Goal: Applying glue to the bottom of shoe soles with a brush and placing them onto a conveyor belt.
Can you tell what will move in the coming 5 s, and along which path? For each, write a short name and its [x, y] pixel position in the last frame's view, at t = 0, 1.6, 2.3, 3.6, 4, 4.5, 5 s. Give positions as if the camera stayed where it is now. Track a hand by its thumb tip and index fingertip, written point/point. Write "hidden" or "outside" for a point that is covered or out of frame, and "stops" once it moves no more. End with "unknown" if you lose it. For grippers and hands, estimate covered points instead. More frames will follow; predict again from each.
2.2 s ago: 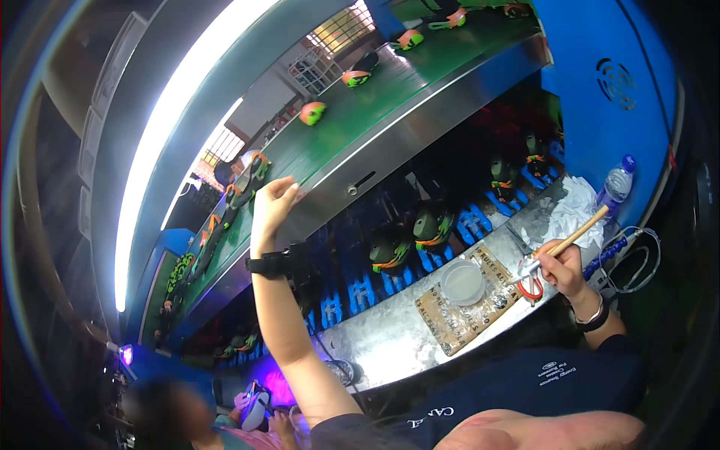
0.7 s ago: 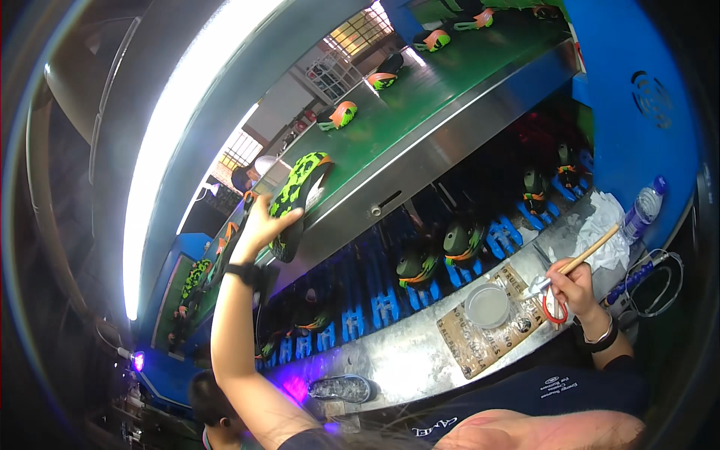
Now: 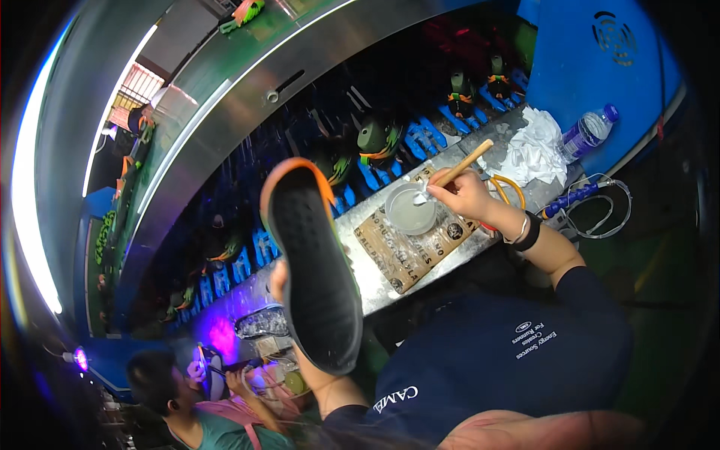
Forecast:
wooden-handled glue brush: [453, 172] [441, 197] [449, 198] [454, 234] [454, 257] [455, 213] [457, 204]
black sole with orange and green trim: [313, 268] [379, 302] [383, 302] [381, 289] [376, 284] [377, 289] [371, 286]
left hand: [277, 263]/[318, 235] [353, 272]/[389, 266] [362, 270]/[384, 255] [360, 262]/[368, 235] [358, 256]/[361, 225] [357, 262]/[367, 230] [351, 261]/[361, 227]
right hand: [432, 190]/[432, 189] [411, 220]/[407, 215] [418, 233]/[417, 230] [420, 262]/[421, 261] [422, 291]/[421, 290] [419, 230]/[417, 226] [422, 221]/[421, 218]

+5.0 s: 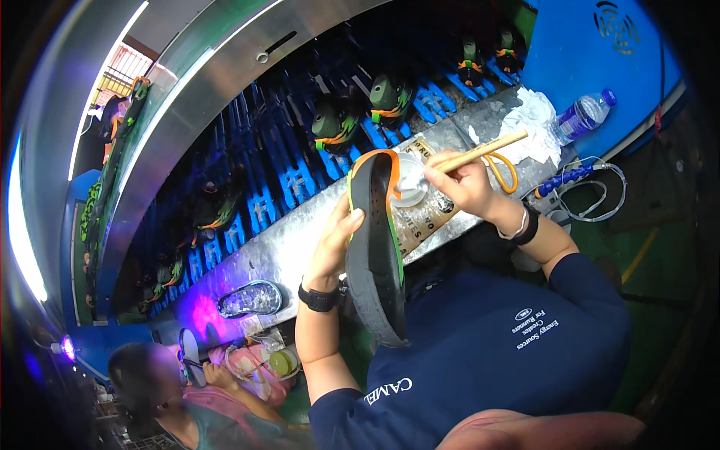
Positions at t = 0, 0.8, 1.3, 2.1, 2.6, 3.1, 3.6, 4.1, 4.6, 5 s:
wooden-handled glue brush: [465, 159] [540, 144] [534, 144] [521, 140] [518, 132] [507, 126] [522, 156] [444, 139] [428, 146] [435, 153]
black sole with orange and green trim: [376, 245] [141, 100] [187, 52] outside stops
black sole with orange and green trim: hidden [117, 85] [117, 85] [117, 85] [117, 100] [97, 99] [133, 102] [247, 230] [323, 284] [338, 280]
left hand: [360, 212]/[366, 183] [146, 115]/[83, 167] [175, 79]/[144, 83] [98, 190]/[89, 203] [112, 120]/[108, 127] [94, 148]/[84, 132] [158, 97]/[131, 89] [214, 202]/[255, 184] [310, 255]/[350, 250] [317, 258]/[343, 245]
right hand: [431, 175]/[430, 172] [513, 147]/[507, 148] [508, 147]/[503, 151] [497, 143]/[494, 145] [492, 133]/[490, 137] [482, 129]/[480, 132] [498, 157]/[494, 159] [423, 155]/[424, 154] [415, 164]/[419, 163] [417, 181]/[417, 180]

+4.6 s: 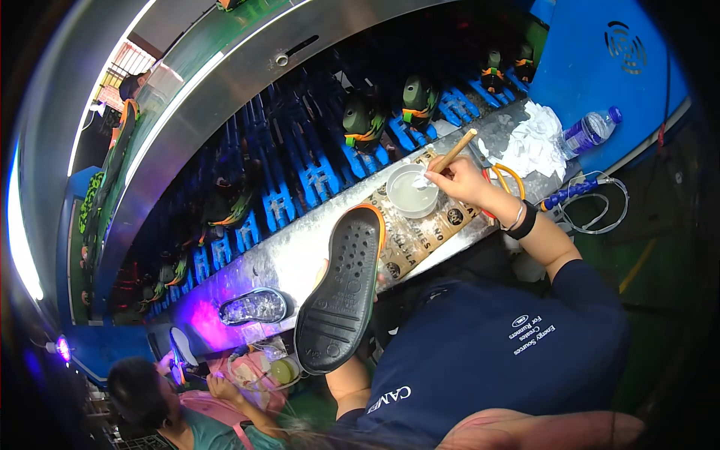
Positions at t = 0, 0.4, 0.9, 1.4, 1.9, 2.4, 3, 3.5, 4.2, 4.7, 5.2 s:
wooden-handled glue brush: [447, 159] [453, 167] [473, 170] [459, 183] [469, 175] [480, 173] [474, 185] [466, 191] [469, 200] [469, 232] [475, 178]
black sole with orange and green trim: [341, 288] [357, 286] [380, 287] [383, 291] [389, 282] [395, 285] [393, 283] [393, 278] [386, 279] [377, 275] [371, 291]
left hand: [329, 259]/[368, 256] [336, 262]/[362, 251] [357, 243]/[384, 234] [365, 248]/[391, 239] [365, 247]/[390, 237] [369, 246]/[389, 231] [372, 249]/[378, 217] [374, 246]/[375, 213] [367, 245]/[370, 207] [358, 239]/[360, 202] [349, 251]/[365, 217]
right hand: [433, 175]/[436, 175] [434, 192]/[434, 192] [437, 193]/[432, 186] [423, 202]/[420, 195] [433, 198]/[432, 195] [441, 193]/[440, 190] [438, 204]/[436, 202] [429, 213]/[428, 212] [429, 227]/[428, 226] [431, 268]/[430, 266] [435, 190]/[433, 183]

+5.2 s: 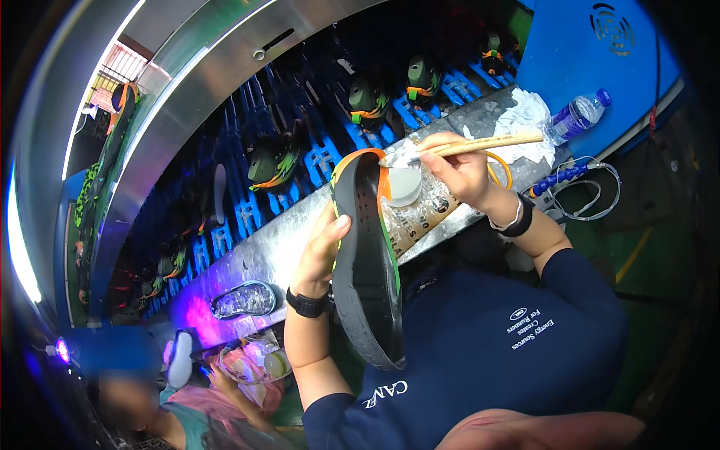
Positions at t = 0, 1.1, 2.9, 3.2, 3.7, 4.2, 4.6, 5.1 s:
wooden-handled glue brush: [464, 147] [444, 204] [503, 127] [510, 135] [514, 134] [522, 151] [453, 137] [423, 148]
black sole with orange and green trim: [367, 259] [346, 234] [175, 21] stops
black sole with orange and green trim: [118, 121] [118, 121] [103, 148] [110, 129] [104, 144] [81, 150] [194, 236] [303, 252]
left hand: [344, 219]/[358, 192] [313, 202]/[314, 169] [106, 163]/[91, 172] [111, 156]/[101, 172] [115, 145]/[93, 162] [86, 141]/[77, 157] [158, 255]/[192, 201] [279, 264]/[311, 237]
right hand: [426, 160]/[423, 155] [407, 238]/[404, 234] [478, 131]/[475, 135] [484, 137]/[481, 141] [487, 135]/[483, 139] [492, 154]/[489, 155] [422, 157]/[423, 155] [406, 169]/[410, 167]

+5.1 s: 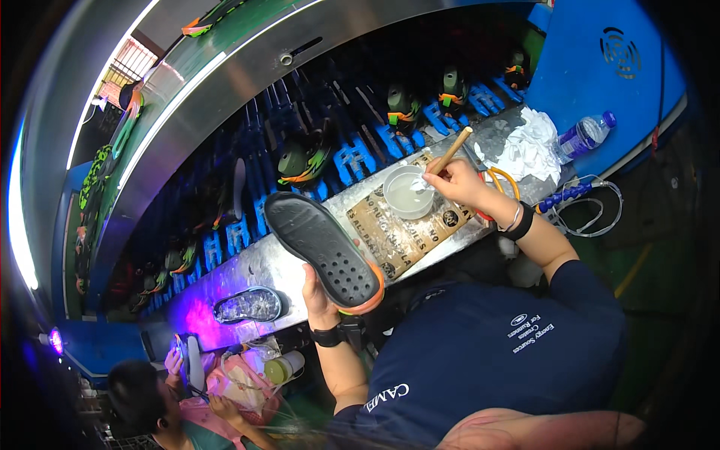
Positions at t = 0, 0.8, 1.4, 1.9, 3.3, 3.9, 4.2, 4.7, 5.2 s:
wooden-handled glue brush: [443, 160] [456, 169] [454, 173] [455, 176] [460, 174] [465, 178] [465, 151] [470, 155] [637, 207]
black sole with orange and green trim: [324, 252] [344, 186] [313, 171] [313, 187] [336, 182] [354, 187] [370, 193] [380, 191] outside
left hand: [301, 262]/[333, 238] [362, 229]/[329, 174] [361, 234]/[311, 178] [359, 238]/[323, 203] [349, 216]/[332, 181] [367, 221]/[351, 183] [380, 229]/[366, 191] [386, 218]/[371, 186] outside
right hand: [427, 178]/[430, 177] [421, 204]/[419, 201] [421, 208]/[419, 205] [420, 202]/[418, 199] [427, 202]/[423, 199] [418, 196]/[418, 191] [419, 167]/[419, 163] [432, 168]/[432, 167] [623, 193]/[619, 183]

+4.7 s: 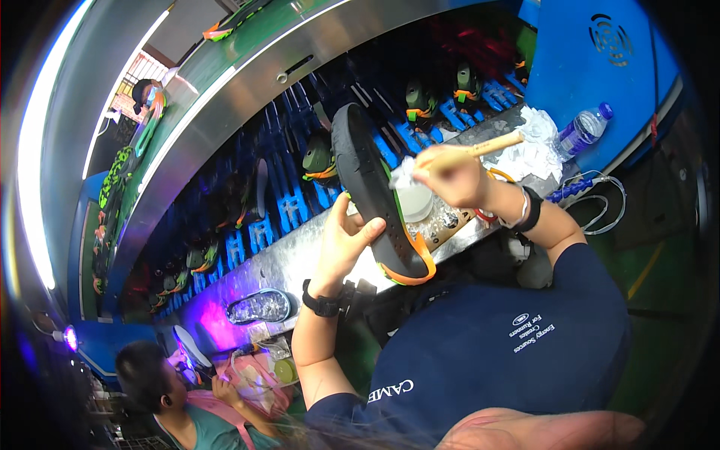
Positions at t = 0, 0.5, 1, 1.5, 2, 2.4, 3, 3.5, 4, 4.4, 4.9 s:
wooden-handled glue brush: [461, 156] [640, 201] [605, 175] [592, 171] [572, 161] [553, 158] [526, 154] [445, 158] [435, 165] [435, 171] [440, 189]
black sole with orange and green trim: [378, 195] outside outside outside outside outside outside hidden hidden hidden hidden
black sole with orange and green trim: [147, 126] [147, 126] [147, 126] [151, 128] [140, 127] [150, 131] [132, 137] [322, 283] [313, 292] [348, 288] [375, 302]
left hand: [383, 220]/[370, 191] outside [170, 108]/[153, 115] [136, 159]/[126, 154] [144, 150]/[141, 148] [144, 115]/[135, 112] [118, 163]/[141, 141] [297, 303]/[319, 247] [280, 288]/[312, 263] [317, 272]/[344, 258] [350, 274]/[374, 268]
right hand: [425, 172]/[424, 170] [624, 186]/[619, 176] [593, 167]/[588, 161] [575, 162]/[572, 160] [546, 154]/[544, 154] unknown

